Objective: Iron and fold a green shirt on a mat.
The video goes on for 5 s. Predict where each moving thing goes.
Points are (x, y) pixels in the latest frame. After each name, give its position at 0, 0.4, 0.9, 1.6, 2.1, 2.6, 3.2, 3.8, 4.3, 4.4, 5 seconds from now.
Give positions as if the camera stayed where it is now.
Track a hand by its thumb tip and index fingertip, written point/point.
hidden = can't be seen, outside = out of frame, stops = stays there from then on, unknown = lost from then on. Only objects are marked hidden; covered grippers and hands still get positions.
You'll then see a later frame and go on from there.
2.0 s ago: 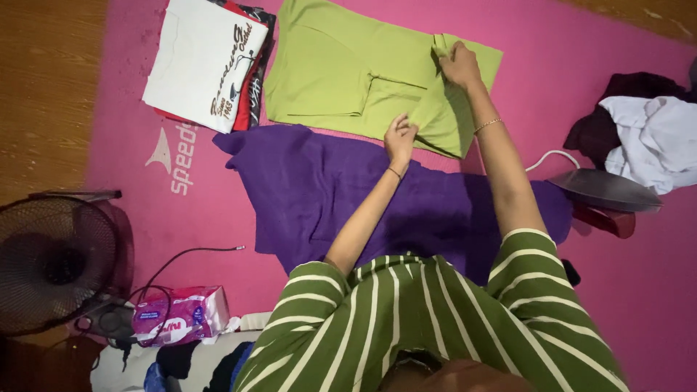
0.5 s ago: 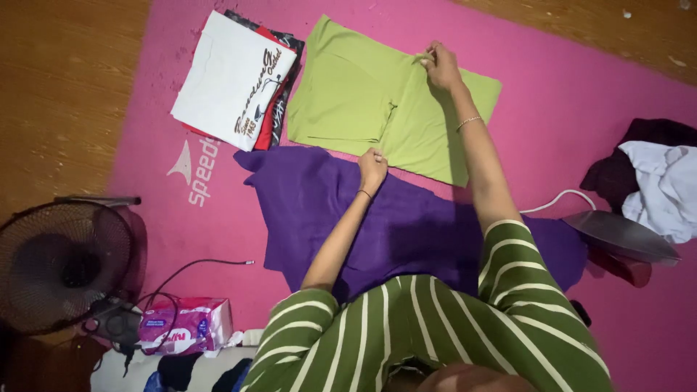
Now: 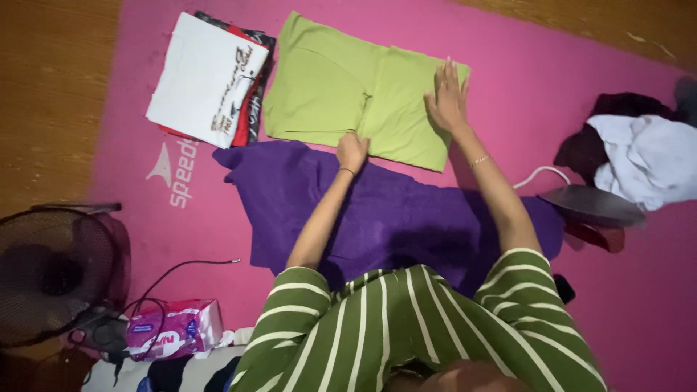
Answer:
lime green shirt: (365, 94) (377, 105) (360, 118) stops
red clothes iron: (592, 215) (592, 215) (592, 215) (592, 215) (592, 215) (592, 215) (592, 215) (542, 152) (436, 149) (437, 132) (427, 150)
left hand: (367, 138)/(357, 142) (365, 134)/(353, 125) (395, 148)/(393, 89) (394, 148)/(395, 85) (394, 149)/(394, 86) (416, 167)/(418, 119) (362, 147)/(350, 112) (346, 149)/(335, 123) (351, 149)/(344, 125) (353, 150)/(351, 128) (354, 152)/(353, 128)
right hand: (425, 91)/(439, 61) (420, 107)/(434, 84) (418, 135)/(413, 110) (419, 108)/(426, 92) (476, 81)/(473, 83) (502, 122)/(525, 110) (574, 238)/(613, 233) (547, 148)/(567, 142) (438, 109)/(445, 116) (439, 95)/(453, 107) (434, 119)/(454, 123)

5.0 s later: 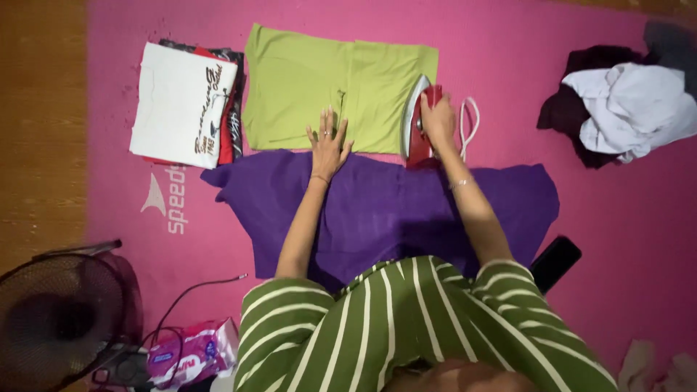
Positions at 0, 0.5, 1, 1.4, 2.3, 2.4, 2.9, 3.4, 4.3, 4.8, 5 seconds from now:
red clothes iron: (421, 122) (417, 108) (419, 103) (417, 130) (410, 106) (403, 120) (402, 71) (385, 115) (371, 121) (370, 66) (368, 90)
left hand: (351, 141)/(345, 118) (353, 133)/(353, 111) (353, 65)/(346, 62) (350, 57)/(345, 62) (359, 97)/(356, 69) (359, 91)/(355, 62) (347, 127)/(312, 73) (344, 134)/(314, 76) (348, 120)/(317, 76) (344, 127)/(314, 74) (340, 105)/(316, 74)
right hand: (423, 93)/(444, 95) (412, 73)/(426, 68) (413, 72)/(430, 69) (406, 105)/(421, 101) (402, 75)/(418, 71) (395, 94)/(415, 86) (396, 34)/(414, 31) (379, 89)/(398, 82) (366, 95)/(385, 89) (369, 28)/(390, 24) (365, 55)/(386, 51)

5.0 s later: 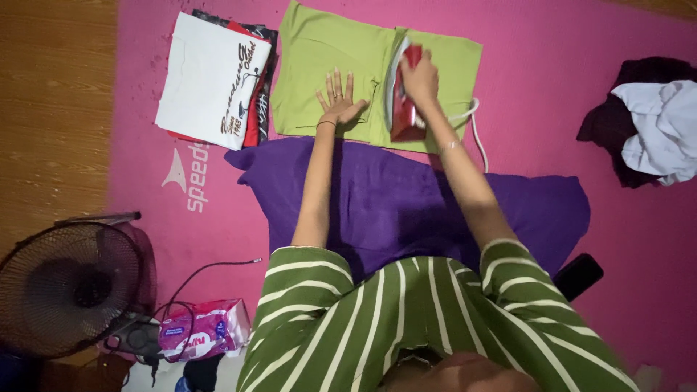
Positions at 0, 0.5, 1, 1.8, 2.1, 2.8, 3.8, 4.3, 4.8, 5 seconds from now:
red clothes iron: (406, 90) (399, 90) (421, 111) (451, 113) (464, 97) (445, 123) (443, 112) (452, 100) (453, 101) (452, 83)
left hand: (370, 103)/(349, 70) (362, 103)/(347, 75) (370, 134)/(346, 73) (367, 136)/(342, 76) (366, 137)/(341, 76) (362, 132)/(338, 76) (362, 135)/(329, 78) stops
right hand: (401, 55)/(423, 53) (395, 55)/(418, 53) (415, 81)/(438, 74) (451, 87)/(472, 82) (471, 63)/(495, 61) (448, 93)/(473, 91) (444, 92)/(460, 78) (454, 80)/(467, 63) (457, 81)/(472, 68) (458, 60)/(475, 45)

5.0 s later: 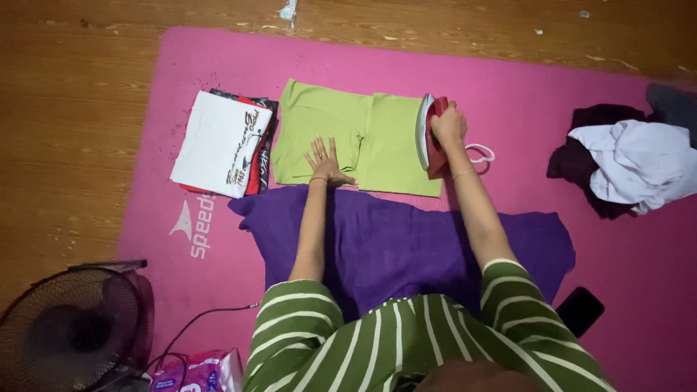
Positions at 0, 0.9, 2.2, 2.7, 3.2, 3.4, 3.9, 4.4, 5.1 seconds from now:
red clothes iron: (435, 136) (436, 136) (431, 158) (435, 136) (419, 183) (395, 183) (433, 174) (392, 142) (438, 122)
left hand: (357, 185)/(328, 134) (356, 183)/(329, 133) (355, 180)/(328, 129) (356, 181)/(328, 130) (339, 154)/(326, 136) (341, 162)/(321, 136) (342, 164)/(319, 140) (346, 174)/(314, 142) (334, 168)/(311, 144)
right hand: (438, 117)/(451, 105) (439, 117)/(455, 108) (435, 141)/(446, 131) (438, 117)/(450, 104) (420, 183)/(413, 164) (398, 182)/(386, 164) (437, 178)/(425, 159) (389, 135)/(387, 119) (438, 119)/(429, 101)

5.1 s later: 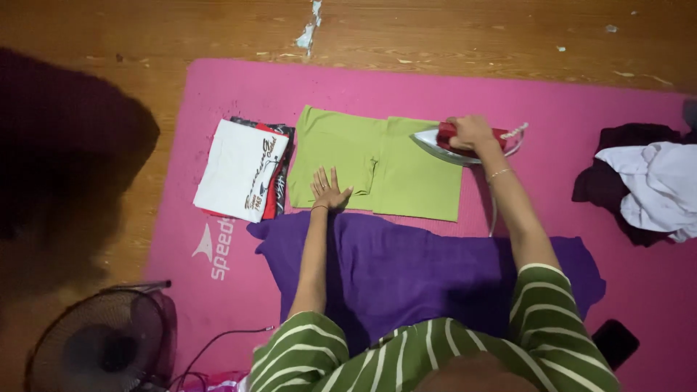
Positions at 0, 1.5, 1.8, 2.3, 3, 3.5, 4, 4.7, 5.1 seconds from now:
red clothes iron: (456, 143) (417, 136) (424, 136) (441, 138) (464, 151) (416, 155) (454, 178) (443, 189) (428, 208)
left hand: (354, 188)/(332, 165) (358, 189)/(337, 167) (359, 190)/(338, 168) (360, 190)/(339, 168) (360, 189)/(338, 166) (358, 188)/(337, 166) (358, 187)/(337, 165) (361, 187)/(336, 163) (371, 187)/(362, 172)
right hand: (456, 140)/(447, 122) (416, 130)/(409, 116) (421, 132)/(416, 116) (440, 134)/(437, 118) (468, 151)/(462, 134) (414, 153)/(411, 138) (457, 177)/(452, 161) (448, 191)/(440, 174) (429, 211)/(422, 192)

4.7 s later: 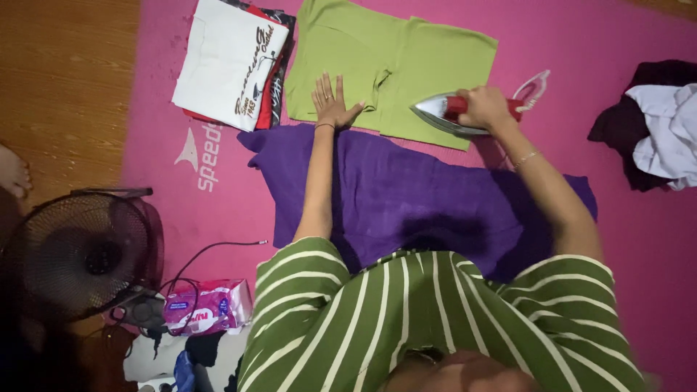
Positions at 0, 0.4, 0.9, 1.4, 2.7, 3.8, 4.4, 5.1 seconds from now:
red clothes iron: (458, 113) (439, 134) (457, 129) (419, 128) (451, 81) (441, 45) (505, 55) (435, 53)
left hand: (364, 104)/(337, 73) (377, 104)/(368, 86) (384, 94)/(381, 94) (354, 106)/(322, 74) stops
right hand: (464, 116)/(457, 95) (439, 137)/(434, 115) (462, 132)/(457, 112) (420, 130)/(415, 111) (451, 72)/(458, 55) (439, 41)/(438, 16) (510, 49)/(515, 30) (435, 49)/(434, 31)

